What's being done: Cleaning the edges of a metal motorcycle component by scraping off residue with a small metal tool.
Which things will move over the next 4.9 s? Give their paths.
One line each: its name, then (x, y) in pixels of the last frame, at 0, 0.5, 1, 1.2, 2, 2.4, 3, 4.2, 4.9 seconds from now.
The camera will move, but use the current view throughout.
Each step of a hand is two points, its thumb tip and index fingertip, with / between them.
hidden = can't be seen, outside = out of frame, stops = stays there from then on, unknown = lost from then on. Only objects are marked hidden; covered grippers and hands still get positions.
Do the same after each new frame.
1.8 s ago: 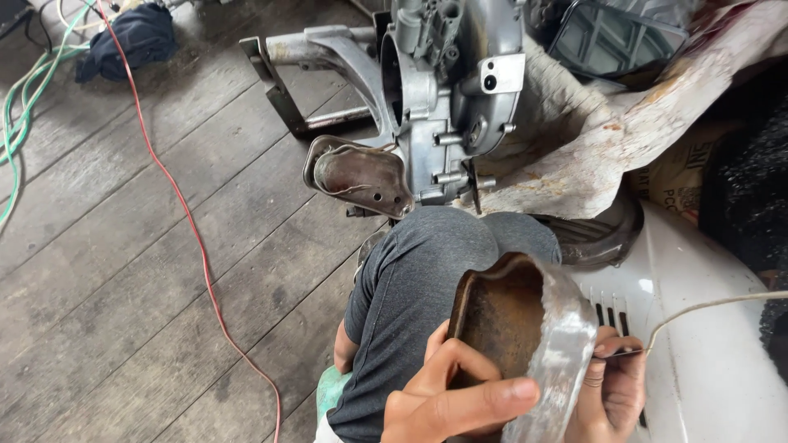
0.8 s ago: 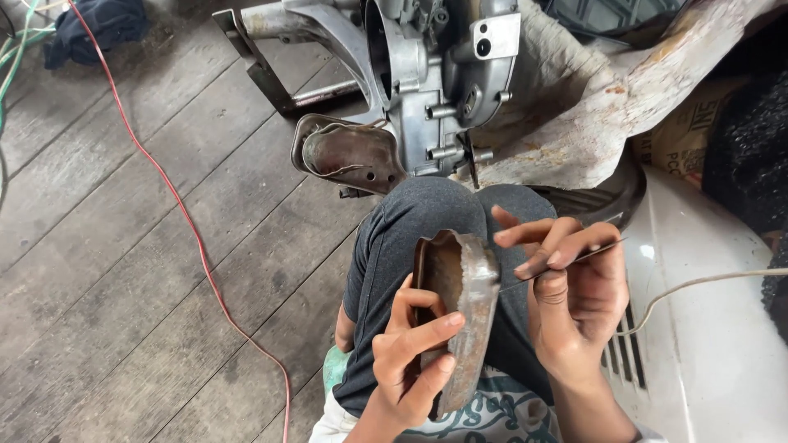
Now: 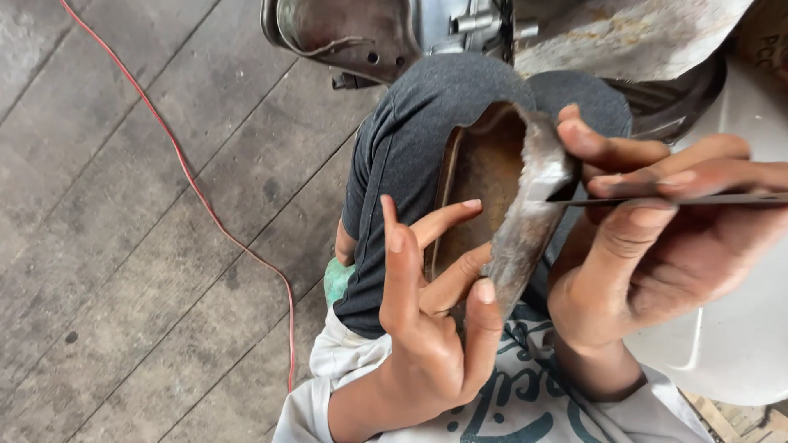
rusty metal cover: (507, 212) (503, 189) (492, 183) (489, 183) (493, 183) (493, 184) (491, 187) (499, 194) (487, 212)
thin metal scraper blade: (677, 201) (660, 201) (651, 186) (644, 184) (647, 167) (638, 176) (639, 169) (652, 186) (626, 190)
left hand: (492, 287)/(445, 225) (524, 268)/(515, 193) (524, 268)/(507, 186) (520, 269)/(507, 185) (516, 257)/(501, 179) (522, 264)/(505, 182) (521, 263)/(504, 184) (532, 269)/(520, 186) (501, 259)/(482, 172)
right hand: (642, 200)/(684, 171) (650, 202)/(675, 174) (641, 173)/(643, 162) (637, 170)/(646, 161) (640, 157)/(649, 141) (641, 169)/(636, 150) (637, 163)/(636, 141) (647, 172)/(663, 156) (586, 181)/(607, 177)

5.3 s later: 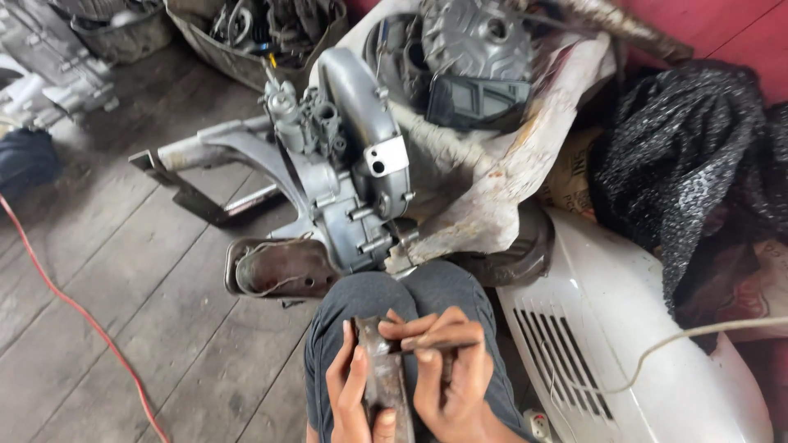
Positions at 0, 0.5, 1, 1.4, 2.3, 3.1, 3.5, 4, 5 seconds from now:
rusty metal cover: (383, 374) (374, 371) (381, 377) (379, 389) (347, 396) (382, 370) (374, 357) (373, 359) (366, 349)
thin metal scraper blade: (437, 345) (427, 348) (433, 344) (432, 344) (417, 363) (448, 335) (437, 337) (434, 347) (417, 343)
left hand: (394, 408)/(364, 352) (379, 401)/(351, 348) (389, 403)/(359, 348) (386, 408)/(355, 351) (349, 424)/(318, 371) (399, 396)/(372, 342) (404, 398)/(369, 345) (404, 400)/(375, 352) (400, 394)/(361, 347)
right hand: (421, 341)/(427, 339) (408, 350)/(410, 350) (416, 350)/(420, 348) (414, 351)/(419, 349) (401, 368)/(410, 362) (426, 335)/(444, 326) (421, 335)/(442, 310) (424, 341)/(437, 328) (403, 340)/(422, 324)

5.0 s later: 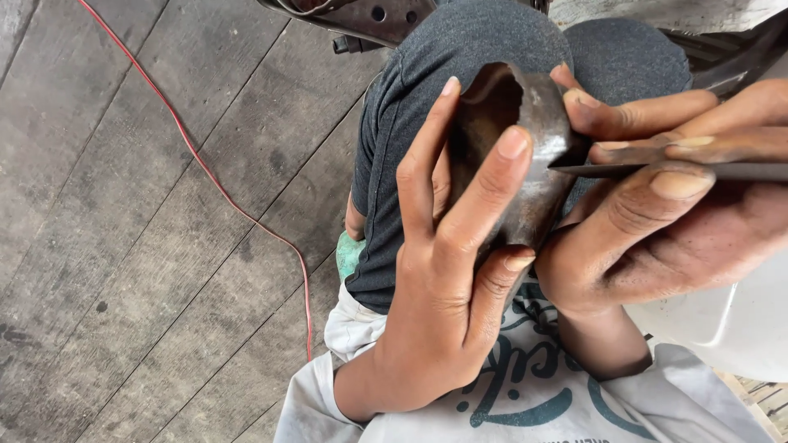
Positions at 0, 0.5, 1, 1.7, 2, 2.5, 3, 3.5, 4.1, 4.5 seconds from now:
rusty metal cover: (510, 154) (510, 150) (514, 149) (509, 214) (491, 235) (518, 376) outside outside outside outside
thin metal scraper blade: (680, 171) (677, 174) (679, 170) (673, 192) (625, 232) (689, 329) (744, 374) (746, 366) (765, 377) outside
left hand: (543, 240)/(518, 151) (540, 237)/(517, 147) (540, 234)/(519, 143) (554, 301)/(503, 171) (514, 297)/(440, 183) (537, 430)/outside outside outside outside outside/(482, 392)
right hand: (662, 158)/(693, 127) (661, 154)/(687, 128) (665, 151)/(686, 128) (655, 194)/(664, 171) (601, 239)/(615, 222) (678, 338)/(680, 309) (737, 371)/(731, 356) (726, 363)/(733, 347) (759, 377)/(757, 355) outside

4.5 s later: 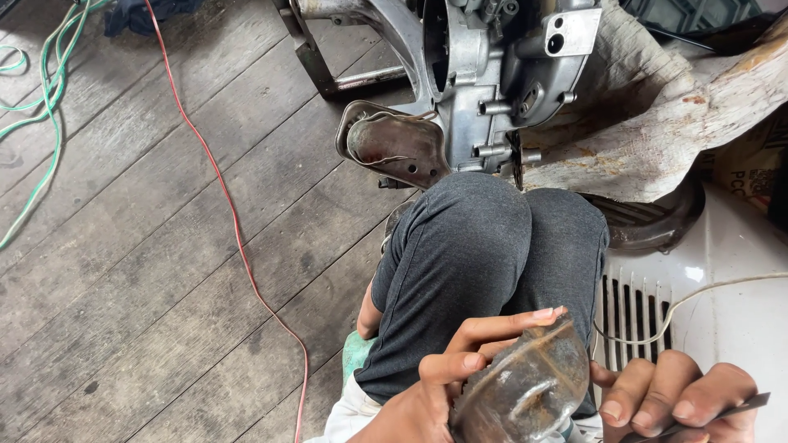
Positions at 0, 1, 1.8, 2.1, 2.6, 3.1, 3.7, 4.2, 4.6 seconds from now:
rusty metal cover: (522, 393) (524, 399) (546, 418) (561, 434) (542, 419) (545, 414) (548, 411) (553, 417) (550, 425)
thin metal scraper blade: (697, 420) (711, 405) (729, 413) (753, 362) (713, 379) (723, 407) (604, 404) (622, 404) outside
left hand: outside/(474, 357) outside/(476, 344) outside/(509, 380) outside/(517, 398) outside/(504, 380) outside/(517, 364) outside/(520, 352) outside/(521, 367) outside/(569, 371)
right hand: (697, 421)/(689, 406) (738, 407)/(720, 378) outside/(763, 380) (756, 394)/(739, 360) (706, 396)/(727, 367) (685, 388)/(672, 377) (618, 410)/(605, 415) (609, 426)/(621, 438) (620, 439)/outside

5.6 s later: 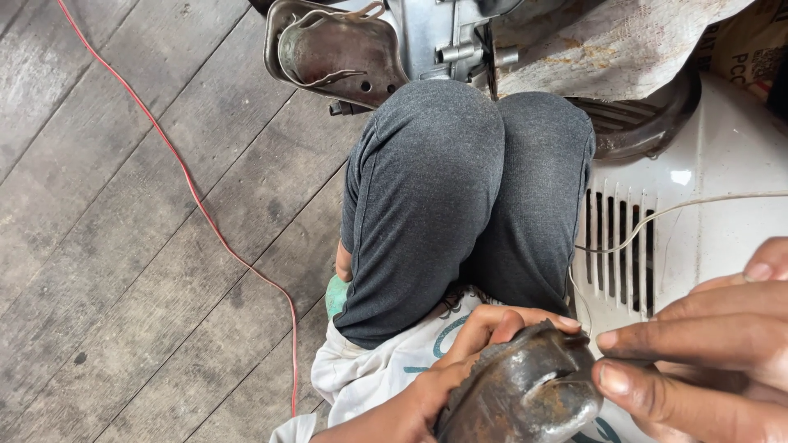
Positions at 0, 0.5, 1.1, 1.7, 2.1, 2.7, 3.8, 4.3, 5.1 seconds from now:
rusty metal cover: (517, 391) (511, 385) (517, 380) (516, 381) (512, 390) (514, 402) (540, 408) (511, 381) (493, 365)
thin metal scraper blade: (603, 369) (574, 340) (558, 333) (589, 345) (595, 353) (600, 365) (617, 404) (602, 397) (581, 396)
left hand: outside/(550, 344) outside/(527, 306) (482, 440)/(512, 302) (519, 401)/(523, 299) (507, 429)/(524, 306) outside/(524, 325) (527, 391)/(541, 337) outside/(478, 311) (525, 421)/(457, 317)
right hand: (586, 361)/(602, 384) (589, 342)/(572, 352) (573, 330)/(559, 318) (577, 334)/(613, 358) (596, 338)/(610, 367) (604, 356)/(619, 393) (631, 390)/(654, 385) (603, 389)/(631, 384) (580, 389)/(591, 400)

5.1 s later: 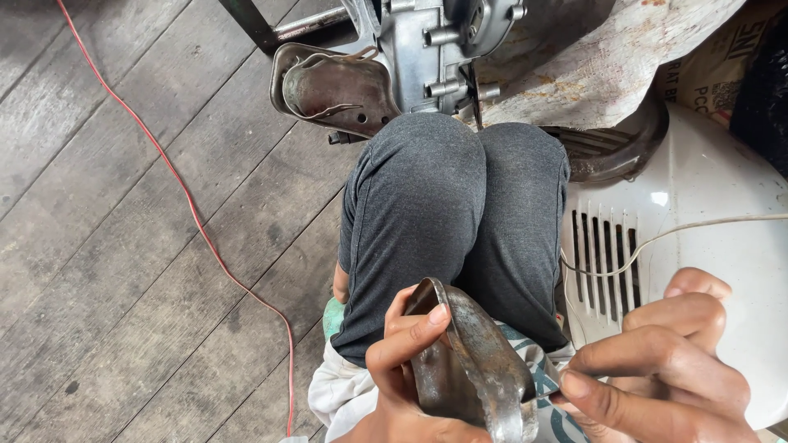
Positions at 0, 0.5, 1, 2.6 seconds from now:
rusty metal cover: (472, 367) (480, 374) (484, 375) (492, 386)
thin metal scraper blade: (552, 394) (560, 388) (577, 404) (616, 369)
left hand: (504, 421)/(436, 322) (507, 408)/(447, 334) (511, 435)/(455, 335) outside/(441, 296)
right hand: (551, 388)/(560, 396) (554, 385)/(578, 392) (573, 409)/(584, 404) (628, 364)/(650, 345)

